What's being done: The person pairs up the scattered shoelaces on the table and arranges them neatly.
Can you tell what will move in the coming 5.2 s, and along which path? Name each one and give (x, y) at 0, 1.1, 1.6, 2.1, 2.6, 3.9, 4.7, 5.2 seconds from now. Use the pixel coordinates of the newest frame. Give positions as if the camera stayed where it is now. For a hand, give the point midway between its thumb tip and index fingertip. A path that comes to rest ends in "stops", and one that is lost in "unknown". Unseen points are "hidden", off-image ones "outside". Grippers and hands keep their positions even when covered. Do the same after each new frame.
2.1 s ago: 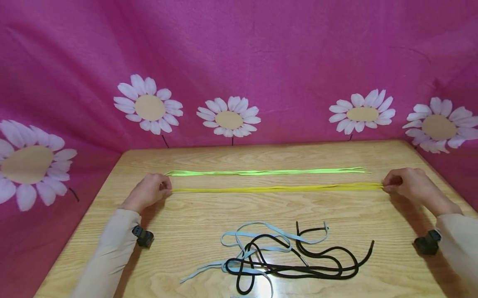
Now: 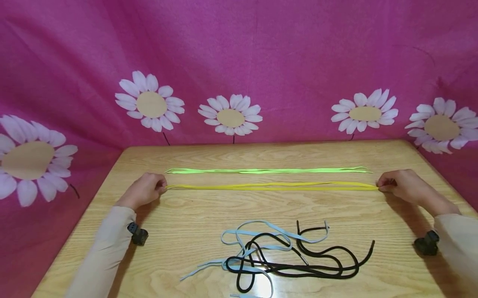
left hand: (171, 187) (167, 189) (169, 187) (170, 186) (171, 186) (213, 202) (192, 188) (187, 189)
right hand: (376, 186) (377, 186) (377, 185) (376, 184) (375, 184) (348, 190) (360, 186) (362, 185)

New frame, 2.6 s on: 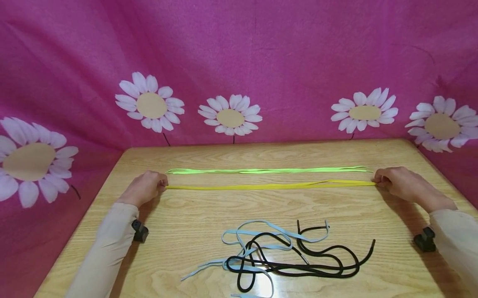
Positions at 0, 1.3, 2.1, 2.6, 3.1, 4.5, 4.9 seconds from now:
left hand: (171, 186) (214, 202) (192, 188) (187, 189) (186, 189) (243, 241) (240, 237)
right hand: (375, 183) (348, 189) (360, 185) (362, 184) (365, 184) (320, 230) (328, 234)

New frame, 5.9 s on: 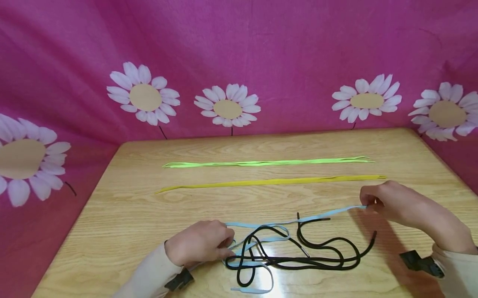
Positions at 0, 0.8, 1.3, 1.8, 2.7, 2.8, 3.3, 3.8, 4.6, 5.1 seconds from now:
light blue shoelace: (243, 241) (251, 225) (254, 218) (269, 208) (274, 197) stops
left hand: (231, 247) (222, 230) (214, 222) (198, 207) (169, 204) (168, 204) (168, 201) (167, 200) stops
right hand: (363, 205) (371, 200) (375, 199) (380, 200) (388, 191) stops

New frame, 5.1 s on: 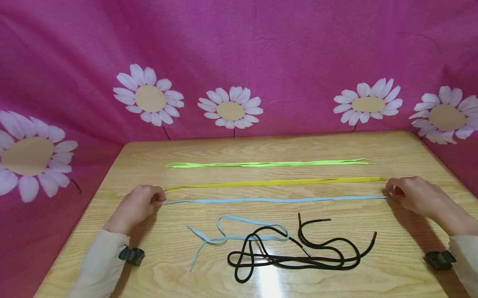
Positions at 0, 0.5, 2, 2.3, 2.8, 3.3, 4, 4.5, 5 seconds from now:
light blue shoelace: (276, 238) (276, 238) (286, 230) (283, 213) (283, 211) (283, 204) (279, 200) stops
left hand: (167, 200) (192, 221) (177, 224) (174, 223) (174, 217) (170, 211) (165, 204) (169, 201) (170, 200)
right hand: (385, 193) (345, 203) (328, 223) (351, 213) (375, 200) (399, 187) (399, 192) (393, 194) (389, 195)

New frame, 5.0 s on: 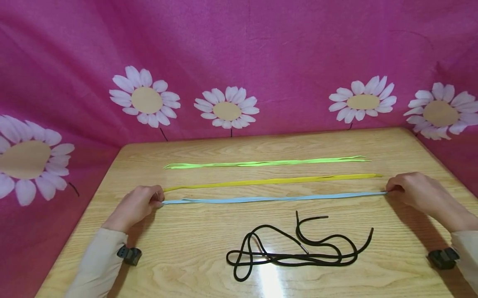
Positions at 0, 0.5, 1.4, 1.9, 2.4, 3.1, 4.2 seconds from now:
black shoelace: (276, 257) (276, 257) (276, 257) (276, 257) (276, 257) (276, 257) (276, 268)
black shoelace: (251, 267) (251, 267) (251, 267) (251, 267) (251, 267) (251, 267) (257, 277)
left hand: (169, 201) (168, 202) (166, 202) (167, 201) (170, 202) (257, 240) (239, 249)
right hand: (385, 192) (385, 191) (378, 186) (384, 188) (379, 189) (307, 247) (333, 273)

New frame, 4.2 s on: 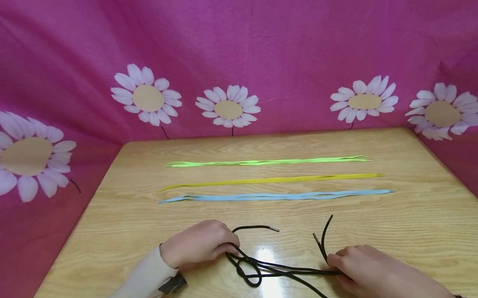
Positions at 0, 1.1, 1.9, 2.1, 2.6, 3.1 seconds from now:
black shoelace: (276, 267) (286, 257) (284, 231) (280, 234) (275, 222) (267, 207)
black shoelace: (258, 276) (256, 297) stops
left hand: (240, 248) (268, 254) (246, 233) (243, 234) (237, 225) (220, 208)
right hand: (333, 272) (341, 237) (347, 229) (345, 234) (357, 224) (376, 209)

